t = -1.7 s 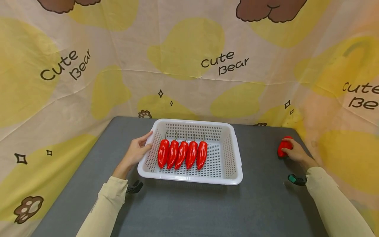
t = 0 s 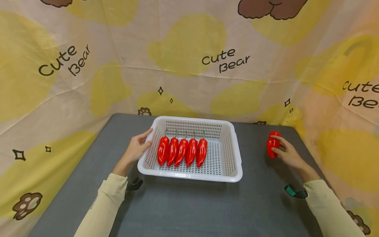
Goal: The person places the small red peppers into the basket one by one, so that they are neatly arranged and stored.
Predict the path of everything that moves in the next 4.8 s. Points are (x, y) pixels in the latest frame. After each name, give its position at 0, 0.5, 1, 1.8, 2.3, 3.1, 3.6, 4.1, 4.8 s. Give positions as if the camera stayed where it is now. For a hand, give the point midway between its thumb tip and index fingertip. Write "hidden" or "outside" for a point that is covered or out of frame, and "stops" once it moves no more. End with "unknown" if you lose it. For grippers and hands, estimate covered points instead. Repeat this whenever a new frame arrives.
small red pepper: (273, 144) (265, 142) (256, 142) (239, 137) (224, 139) (213, 147) (214, 148) (211, 152) (211, 154)
right hand: (270, 142) (262, 141) (253, 141) (234, 136) (218, 137) (207, 146) (207, 146) (207, 149) (205, 149)

